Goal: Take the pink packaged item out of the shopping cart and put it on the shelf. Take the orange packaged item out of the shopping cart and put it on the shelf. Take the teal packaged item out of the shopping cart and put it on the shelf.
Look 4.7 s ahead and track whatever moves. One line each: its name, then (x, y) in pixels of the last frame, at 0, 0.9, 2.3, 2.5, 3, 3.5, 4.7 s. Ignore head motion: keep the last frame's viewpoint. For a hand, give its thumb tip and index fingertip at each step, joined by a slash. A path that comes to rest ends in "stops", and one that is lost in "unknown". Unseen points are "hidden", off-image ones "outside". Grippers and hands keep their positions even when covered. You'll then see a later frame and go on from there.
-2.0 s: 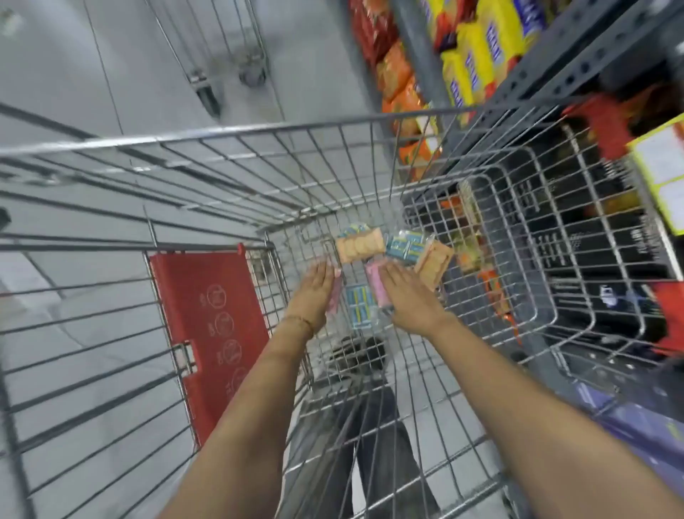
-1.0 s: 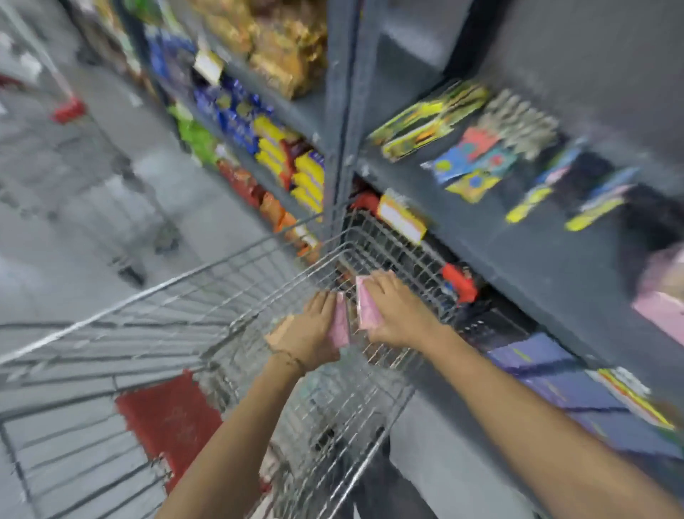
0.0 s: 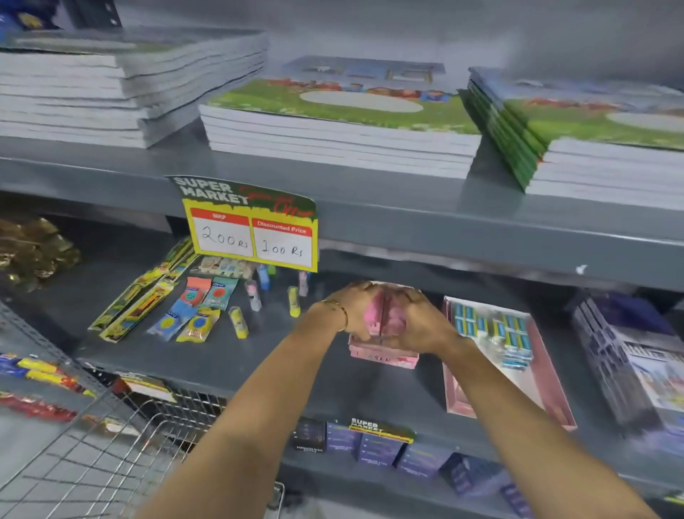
pink packet: (373, 314) (325, 337) (325, 337) (325, 337) hidden hidden hidden
pink packet: (395, 316) (291, 374) (291, 374) (291, 374) hidden hidden hidden
orange packet: outside outside outside (128, 459) (348, 323) (375, 310) hidden
orange packet: hidden hidden (128, 497) (162, 447) (382, 333) (398, 311) hidden
left hand: (367, 338)/(381, 287) (116, 486)/(73, 436) outside/(77, 496) (137, 490)/(127, 421) (351, 363)/(349, 296) (381, 331)/(385, 285) outside
right hand: (373, 345)/(382, 292) (140, 446)/(130, 399) outside/(126, 462) (166, 485)/(163, 410) (379, 373)/(382, 318) (398, 343)/(387, 296) outside

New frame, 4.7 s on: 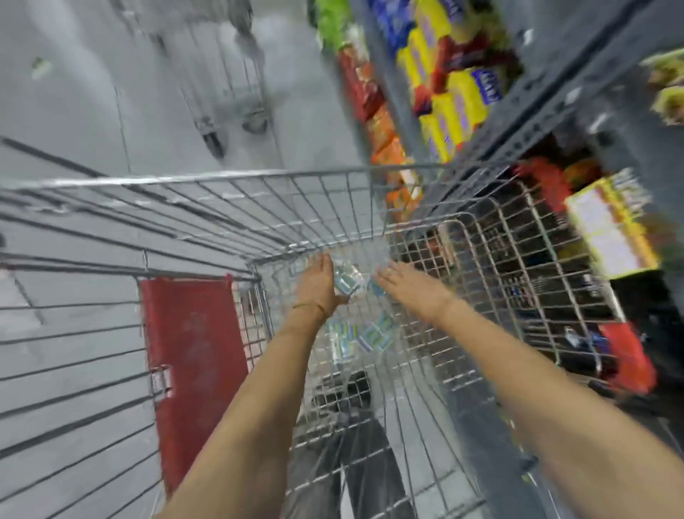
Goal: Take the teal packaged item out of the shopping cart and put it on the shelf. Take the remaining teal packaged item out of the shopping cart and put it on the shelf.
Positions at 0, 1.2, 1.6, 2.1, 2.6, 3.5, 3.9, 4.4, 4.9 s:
teal striped packet: (346, 280) outside hidden hidden outside hidden hidden hidden hidden
teal striped packet: (377, 286) outside hidden hidden outside hidden hidden hidden hidden
teal striped packet: (342, 340) (342, 340) (342, 340) (342, 340) (342, 340) (342, 340) (342, 340) (351, 336) (351, 328)
teal striped packet: (376, 335) (376, 335) (376, 335) (376, 335) (376, 335) (376, 335) (376, 335) (373, 332) (391, 320)
left hand: (350, 294)/(322, 247) (604, 395)/(646, 282) outside outside outside outside (366, 339)/(363, 277) (341, 357)/(340, 312) (351, 345)/(347, 302)
right hand: (405, 290)/(374, 268) (652, 428)/outside outside outside outside outside (420, 342)/(425, 303) (366, 353)/(394, 313) (394, 346)/(402, 300)

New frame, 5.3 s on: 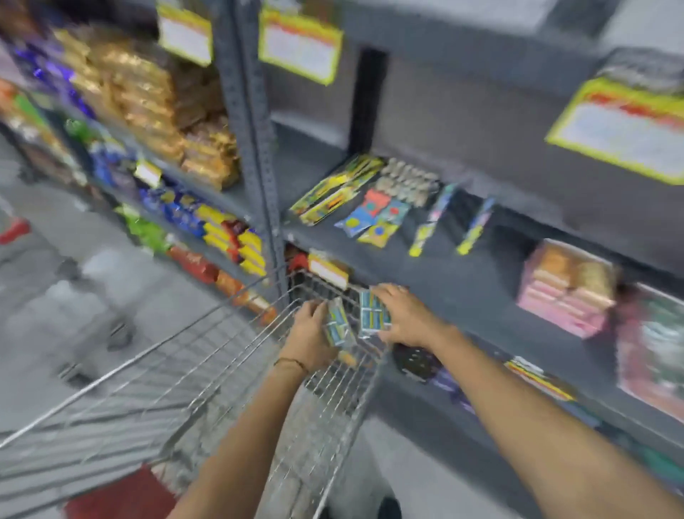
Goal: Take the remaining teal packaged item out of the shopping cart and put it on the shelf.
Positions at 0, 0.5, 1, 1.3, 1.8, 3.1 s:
teal striped packet: (339, 323) (656, 356) (683, 372) (680, 379) (678, 383) (680, 373)
teal striped packet: (372, 311) outside outside outside outside outside
left hand: (345, 347)/(327, 303) (636, 383)/(663, 332) (669, 385)/(682, 356) (660, 380)/(671, 363) (655, 372)/(676, 369) (543, 282)/(557, 276)
right hand: (379, 336)/(372, 286) outside outside outside outside (625, 315)/(608, 286)

